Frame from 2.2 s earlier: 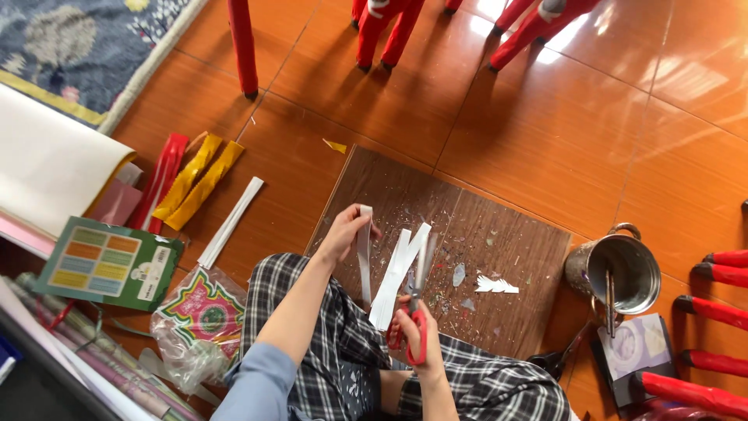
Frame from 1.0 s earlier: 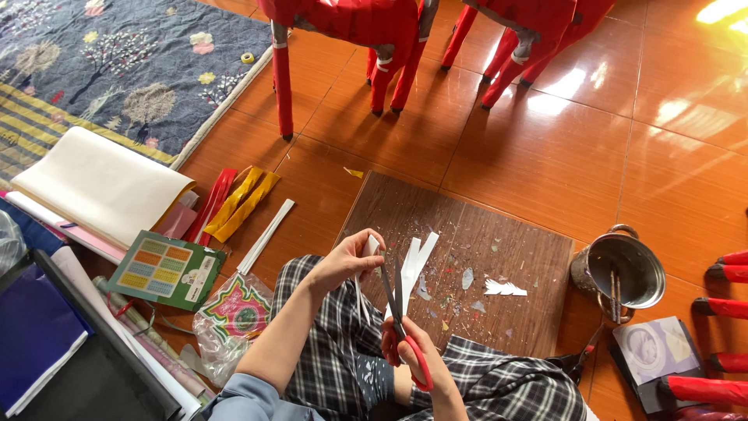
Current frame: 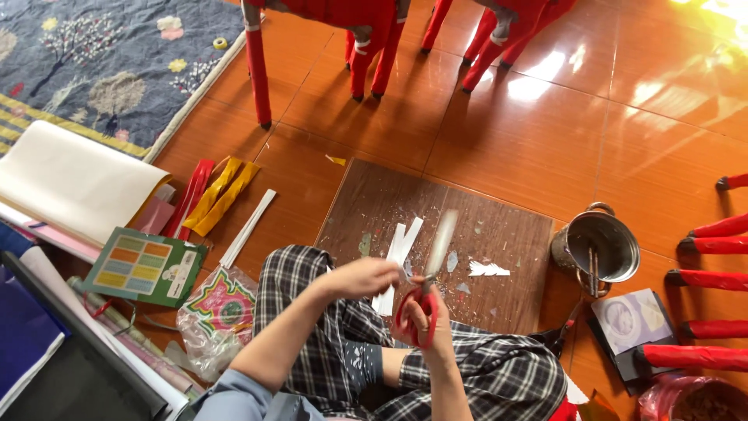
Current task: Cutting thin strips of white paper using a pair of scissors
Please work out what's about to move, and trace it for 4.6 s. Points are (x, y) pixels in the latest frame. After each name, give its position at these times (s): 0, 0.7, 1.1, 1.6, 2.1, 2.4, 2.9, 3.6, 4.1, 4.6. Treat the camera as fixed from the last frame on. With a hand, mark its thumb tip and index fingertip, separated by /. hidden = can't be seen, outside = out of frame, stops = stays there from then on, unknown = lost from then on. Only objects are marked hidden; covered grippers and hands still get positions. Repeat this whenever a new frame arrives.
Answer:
red-handled scissors: (425, 287) (392, 304) (380, 313) (382, 312) (384, 306) (379, 309) (384, 311) (385, 318) (393, 308) (396, 297)
white paper strip: (403, 276) (352, 181) (367, 227) (368, 229) (365, 219) (353, 224) (361, 264) (375, 280) (389, 301) (388, 258)
left hand: (399, 276)/(396, 290) (353, 199)/(365, 206) (367, 218)/(381, 225) (362, 220)/(380, 229) (364, 220)/(377, 230) (347, 198)/(362, 210) (348, 199)/(365, 212) (368, 221)/(362, 230) (389, 241)/(384, 248) (390, 265)/(382, 277)
right hand: (409, 302)/(408, 282) (388, 319)/(377, 308) (366, 325)/(369, 312) (367, 315)/(372, 318) (371, 313)/(375, 312) (367, 319)/(369, 319) (372, 321)/(379, 326) (367, 319)/(371, 315) (376, 310)/(382, 320) (383, 298)/(382, 303)

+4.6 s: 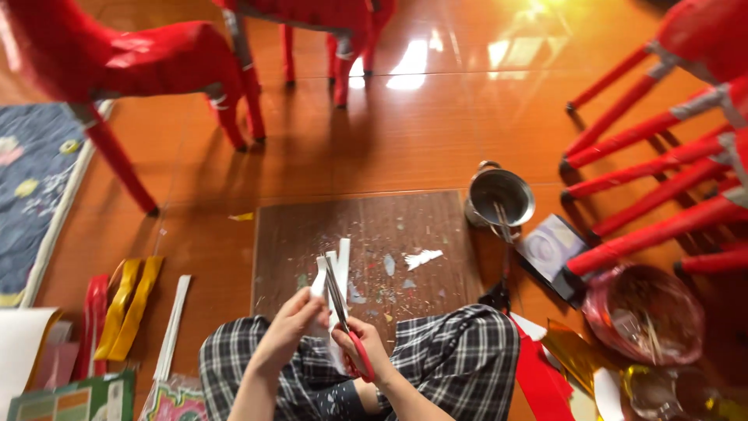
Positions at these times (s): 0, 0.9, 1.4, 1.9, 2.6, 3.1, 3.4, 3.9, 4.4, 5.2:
red-handled scissors: (345, 324) (332, 349) (337, 348) (336, 348) (333, 344) (342, 338) (340, 336) (349, 327) stops
white paper strip: (319, 292) (271, 249) (288, 265) (283, 261) (298, 288) (303, 291) (298, 300) (326, 308) (324, 302) (262, 285)
left hand: (323, 298)/(320, 313) (272, 252)/(289, 255) (269, 257)/(294, 262) (276, 254)/(291, 262) (274, 260)/(296, 268) (293, 260)/(288, 262) (285, 266)/(284, 269) (318, 276)/(316, 280) (318, 275)/(316, 279) (238, 273)/(238, 276)
right hand: (332, 331)/(334, 336) (319, 362)/(317, 351) (320, 357)/(330, 357) (319, 359)/(332, 362) (315, 351)/(335, 354) (328, 347)/(332, 348) (327, 347)/(337, 351) (336, 332)/(341, 338) (336, 331)/(358, 339) (339, 329)/(341, 337)

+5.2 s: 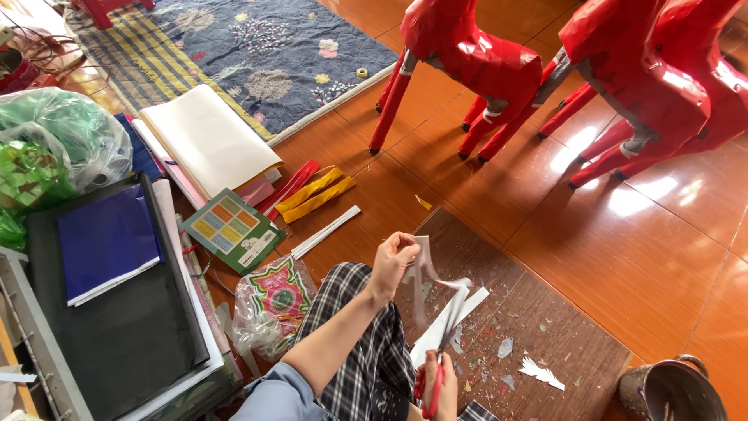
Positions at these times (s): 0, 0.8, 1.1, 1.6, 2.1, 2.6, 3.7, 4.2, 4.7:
red-handled scissors: (439, 357) (513, 378) (489, 371) (480, 370) (467, 359) stops
white paper strip: (427, 271) (441, 353) (414, 299) (346, 234) (332, 242) stops
left hand: (417, 247)/(415, 248) (422, 356)/(425, 359) (397, 305)/(407, 303) (336, 243)/(335, 246) (392, 272)/(384, 281) (395, 272)/(393, 275) (400, 277)/(393, 284) (407, 286)/(400, 291) (406, 286)/(400, 290)
right hand: (429, 353)/(423, 360) (489, 370)/(505, 365) (475, 361)/(480, 358) (466, 361)/(468, 362) (455, 349)/(455, 352) (457, 348)/(458, 350) (452, 349)/(455, 348) stops

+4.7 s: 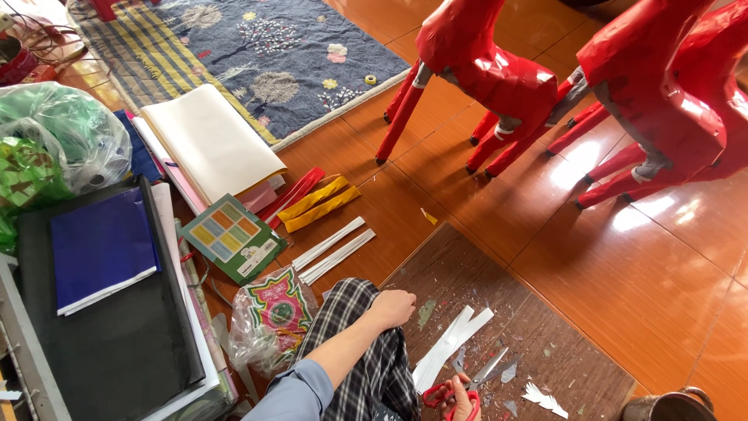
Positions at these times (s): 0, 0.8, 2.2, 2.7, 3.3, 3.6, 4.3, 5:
left hand: (413, 307)/(407, 310) (413, 306)/(407, 309) (435, 339)/(436, 340) (434, 339)/(436, 340) (434, 339)/(436, 339) (435, 340)/(436, 338) (435, 342)/(437, 339) (431, 340)/(432, 331)
right hand: (458, 374)/(460, 375) (457, 374)/(460, 375) (452, 377)/(462, 384) (450, 375)/(460, 383) (450, 373)/(455, 380) (450, 375)/(464, 386) (449, 375)/(453, 376) (440, 379)/(444, 375)

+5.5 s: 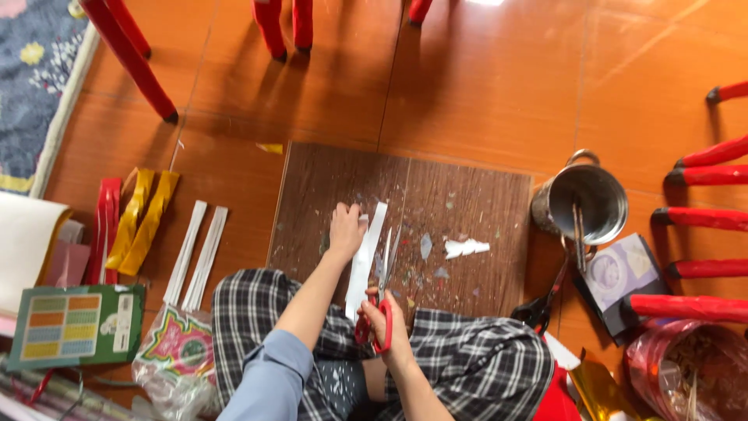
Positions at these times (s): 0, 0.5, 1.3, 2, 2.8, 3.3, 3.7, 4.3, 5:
red-handled scissors: (381, 296) (380, 294) (379, 307) (377, 307) (358, 382) (357, 382) (374, 342) (447, 309) (343, 351)
white paper strip: (360, 222) (351, 273) (289, 333) (247, 251) (299, 335) (315, 319) (355, 323) (385, 334) (278, 258)
left hand: (362, 222)/(358, 216) (350, 244)/(350, 240) (304, 273)/(309, 271) (271, 203)/(278, 176) (318, 305)/(344, 287) (329, 319)/(332, 308) (359, 306)/(351, 322) (358, 347)/(360, 343) (283, 240)/(301, 241)
right hand: (365, 300)/(367, 294) (370, 288)/(367, 298) (367, 316)/(361, 302) (365, 323)/(359, 302) (362, 420)/(334, 373) (367, 402)/(332, 375) (402, 346)/(355, 342) (416, 312)/(428, 297) (327, 371)/(329, 344)

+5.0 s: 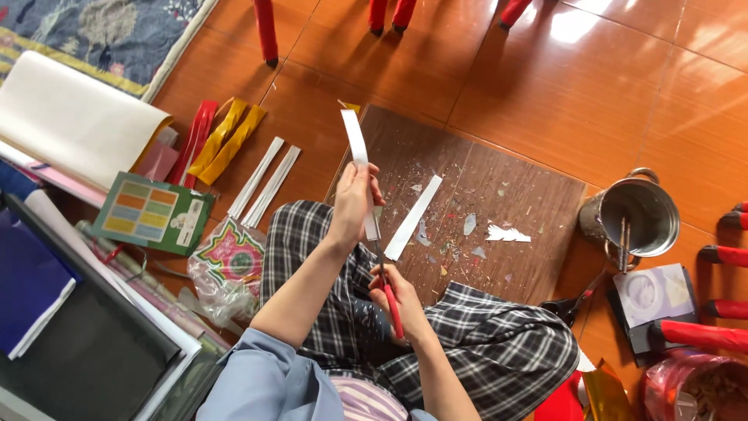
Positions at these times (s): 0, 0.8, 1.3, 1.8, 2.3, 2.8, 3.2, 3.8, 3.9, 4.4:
red-handled scissors: (383, 278) (388, 273) (388, 274) (392, 275) (394, 274) (402, 268) (409, 270) (442, 248) (445, 245) (394, 263)
white paper strip: (360, 170) (377, 179) (374, 189) (381, 214) (386, 237) (394, 244) (404, 243) (428, 225) (427, 230) (365, 133)
left hand: (361, 164)/(375, 170) (364, 176)/(385, 191) (365, 170)/(382, 184) (371, 171)/(391, 183) (378, 174)/(396, 189) (404, 208)/(402, 209) (415, 214)/(412, 217) (406, 242)/(405, 253) (405, 251)/(404, 261) (371, 146)/(383, 160)
right hand: (368, 289)/(371, 272) (368, 276)/(378, 271) (368, 276)/(380, 275) (376, 274)/(382, 280) (377, 271)/(387, 278) (387, 270)/(391, 271) (395, 264)/(401, 277) (432, 252)/(419, 249) (440, 250)/(427, 248) (381, 273)/(377, 263)

